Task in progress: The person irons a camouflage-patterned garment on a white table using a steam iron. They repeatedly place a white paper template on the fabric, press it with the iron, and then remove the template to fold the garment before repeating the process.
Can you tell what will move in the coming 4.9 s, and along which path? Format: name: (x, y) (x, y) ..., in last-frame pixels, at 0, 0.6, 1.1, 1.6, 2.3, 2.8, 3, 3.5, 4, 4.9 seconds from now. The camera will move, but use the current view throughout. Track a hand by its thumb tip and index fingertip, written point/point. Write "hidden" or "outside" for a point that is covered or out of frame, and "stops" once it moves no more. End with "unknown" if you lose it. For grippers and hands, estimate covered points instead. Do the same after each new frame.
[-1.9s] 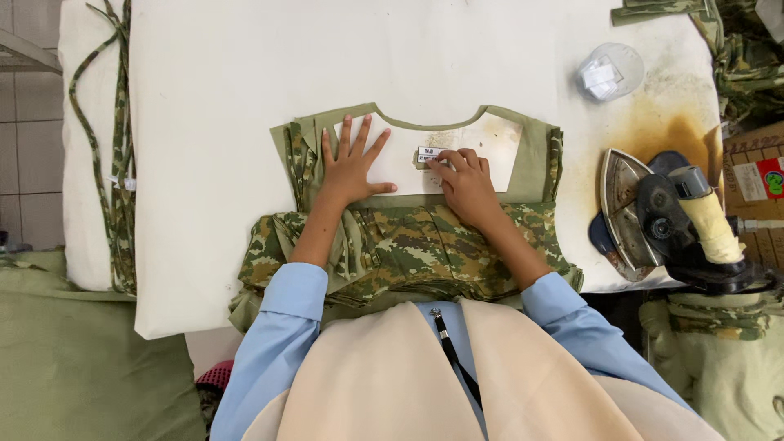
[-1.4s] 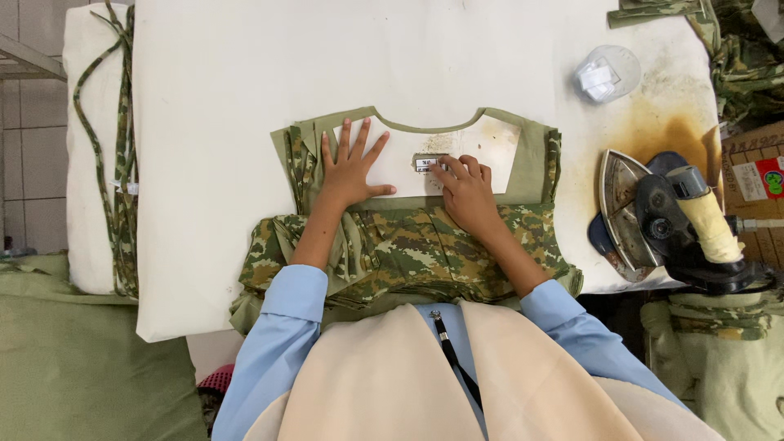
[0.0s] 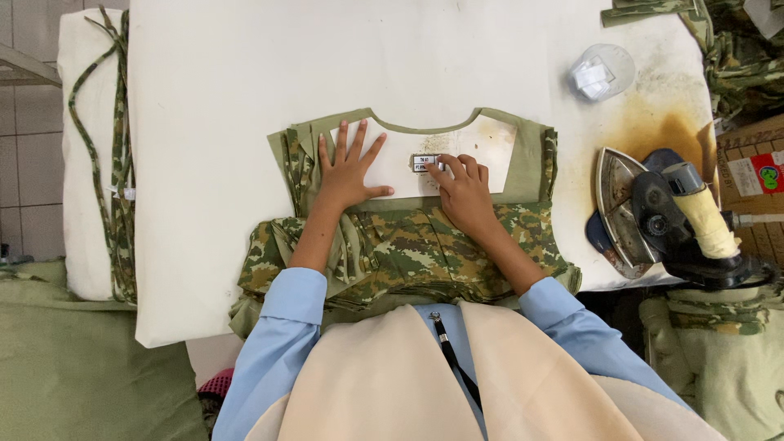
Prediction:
steam iron: (676, 220) (673, 218) (655, 196) (481, 158) (518, 162) (664, 216) (664, 215) stops
white paper template: (424, 159) (424, 159) (424, 159) (424, 159) (424, 159) (423, 163) (410, 161) (214, 209) (228, 182) (228, 182)
green and camouflage garment panel: (414, 247) (414, 247) (414, 247) (414, 247) (414, 247) (414, 247) (414, 247) (414, 247) (411, 247) (446, 208)
left hand: (396, 191)/(385, 135) (395, 193)/(383, 134) (398, 191)/(386, 134) (390, 193)/(376, 133) (375, 168)/(353, 124) (359, 142)/(346, 114) (329, 137)/(334, 129) (163, 273)/(130, 266) (401, 232)/(380, 203) (386, 196)/(393, 210)
right hand: (445, 181)/(428, 168) (664, 188)/(707, 182) (643, 173)/(678, 132) (451, 174)/(461, 136) (506, 155)/(527, 128) (651, 176)/(690, 178) (656, 173)/(693, 163) (472, 264)/(477, 245) (452, 254)/(464, 231) (560, 184)/(552, 177)

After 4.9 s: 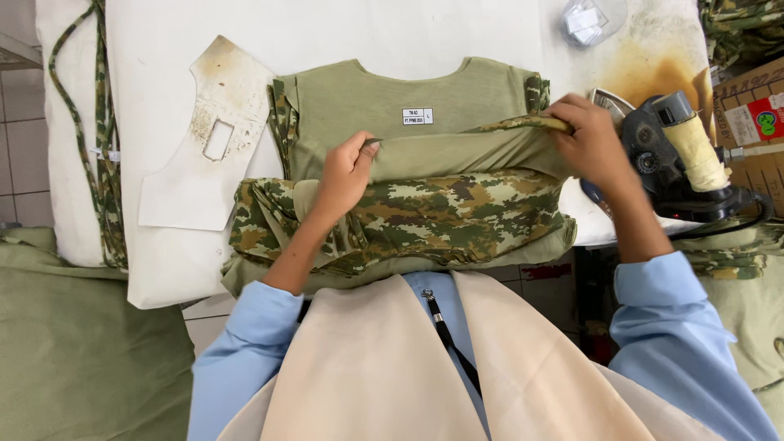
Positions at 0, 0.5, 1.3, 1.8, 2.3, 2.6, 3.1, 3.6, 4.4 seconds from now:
white paper template: (214, 141) (214, 141) (214, 141) (214, 141) (214, 141) (214, 141) (214, 141) (188, 154) (419, 122)
green and camouflage garment panel: (435, 159) (424, 161) (420, 139) (418, 134) (413, 129) stops
left hand: (371, 141)/(380, 156) (290, 186)/(280, 185) (290, 105)/(298, 88) (310, 79)/(312, 79) (347, 86)/(350, 80) (395, 120)/(403, 88) (283, 79)/(260, 64) (196, 142)/(155, 135) (409, 152)/(404, 93)
right hand: (550, 129)/(542, 122) (560, 111)/(557, 107) (559, 98)/(563, 96) (504, 91)/(510, 80) (486, 77)/(483, 70) (441, 118)/(461, 80) (500, 80)/(508, 54) (498, 104)/(500, 79) (451, 124)/(478, 87)

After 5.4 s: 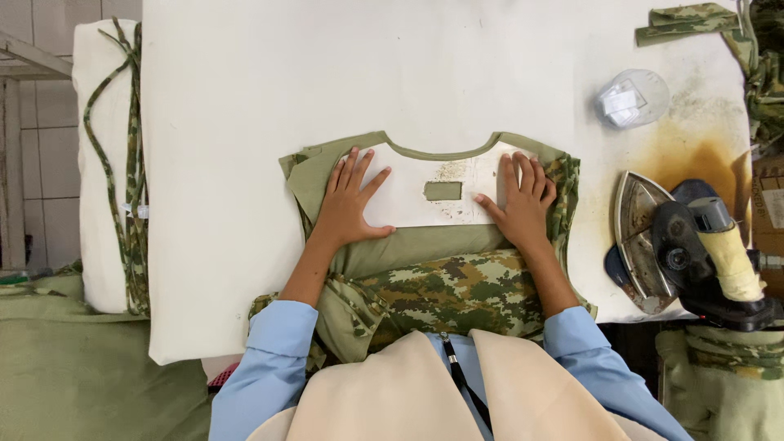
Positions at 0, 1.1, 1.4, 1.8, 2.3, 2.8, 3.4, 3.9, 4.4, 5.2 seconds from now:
small white size label: hidden hidden hidden hidden hidden (465, 167) (443, 191) stops
right hand: (475, 195)/(505, 158) (474, 195)/(504, 160) (476, 193)/(506, 158) (532, 146)/(544, 124) (622, 96)/(629, 86) (457, 168)/(460, 171) (455, 210)/(442, 195) (459, 213)/(443, 197) (460, 212)/(444, 196) (695, 222)/(720, 222)

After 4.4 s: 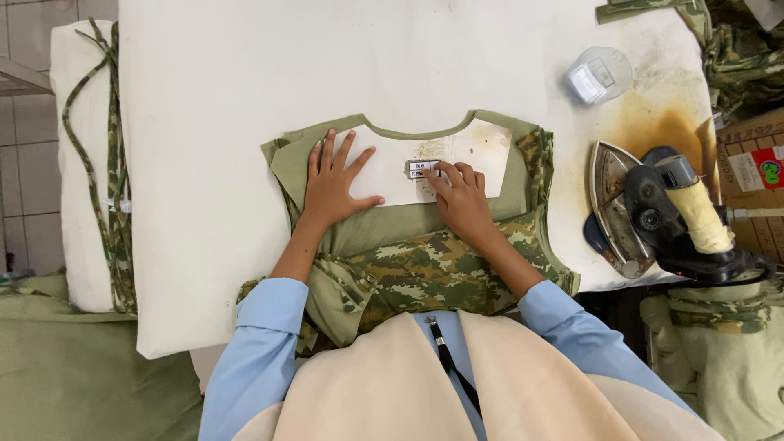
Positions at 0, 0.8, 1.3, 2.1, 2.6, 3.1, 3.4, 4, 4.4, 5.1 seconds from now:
steam iron: (666, 213) (667, 214) (521, 172) (543, 177) (659, 219) (667, 219) stops
white paper template: (420, 167) (420, 167) (420, 167) (420, 167) (416, 170) (205, 232) stops
green and camouflage garment panel: (416, 272) (416, 272) (416, 272) (416, 272) (416, 272) (416, 272) (414, 269) (413, 267) (434, 264) (433, 206)
right hand: (441, 189)/(425, 175) (663, 184)/(687, 184) (498, 182)/(533, 150) (543, 157)/(560, 144) (652, 182)/(679, 194) (478, 286)/(479, 263) (468, 272)/(472, 268) (503, 264)/(497, 258) (577, 215)/(581, 226) (546, 154)/(537, 157)

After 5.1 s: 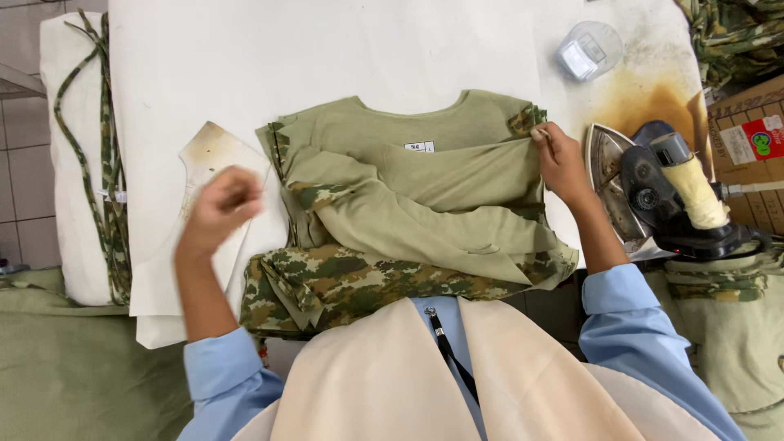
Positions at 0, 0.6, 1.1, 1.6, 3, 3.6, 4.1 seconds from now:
white paper template: (196, 220) (196, 220) (196, 220) (196, 220) (196, 220) (196, 220) (173, 239)
green and camouflage garment panel: (429, 190) (420, 212) (429, 200) (427, 197) (407, 168) stops
left hand: (261, 212)/(254, 189) (308, 329)/(324, 314) (382, 216)/(401, 205) (315, 319)/(328, 312) (358, 141)/(362, 128) (232, 176)/(199, 164) (193, 225)/(160, 209)
right hand: (539, 131)/(530, 136) (519, 239)/(505, 225) (529, 183)/(522, 187) (533, 181)/(528, 178) (452, 148)/(459, 123) (481, 156)/(471, 146) (496, 169)/(490, 165)

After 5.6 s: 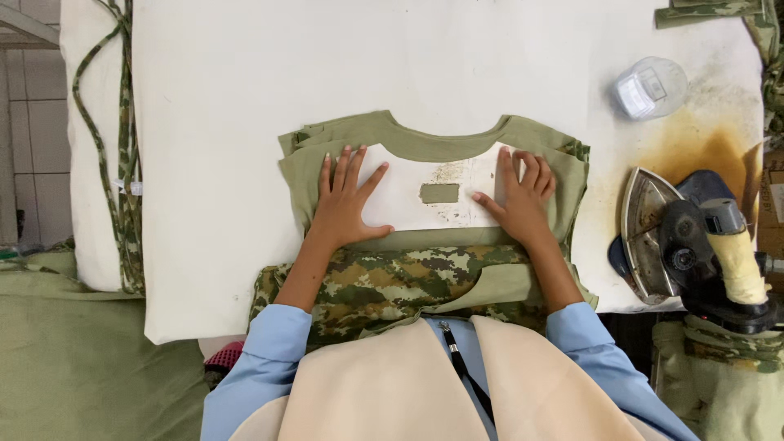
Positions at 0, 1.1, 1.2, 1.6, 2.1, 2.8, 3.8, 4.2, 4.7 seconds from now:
small white size label: hidden hidden hidden hidden hidden (597, 105) (448, 172) (436, 188) (438, 188)
left hand: (393, 233)/(387, 165) (394, 235)/(387, 162) (395, 235)/(387, 162) (400, 222)/(403, 171) stops
right hand: (470, 196)/(504, 150) (473, 196)/(503, 157) (474, 195)/(502, 157) (484, 188)/(501, 158) (631, 91)/(649, 80) (583, 95)/(584, 97) (454, 174)/(454, 153) (440, 188)/(428, 179) (456, 206)/(436, 197)

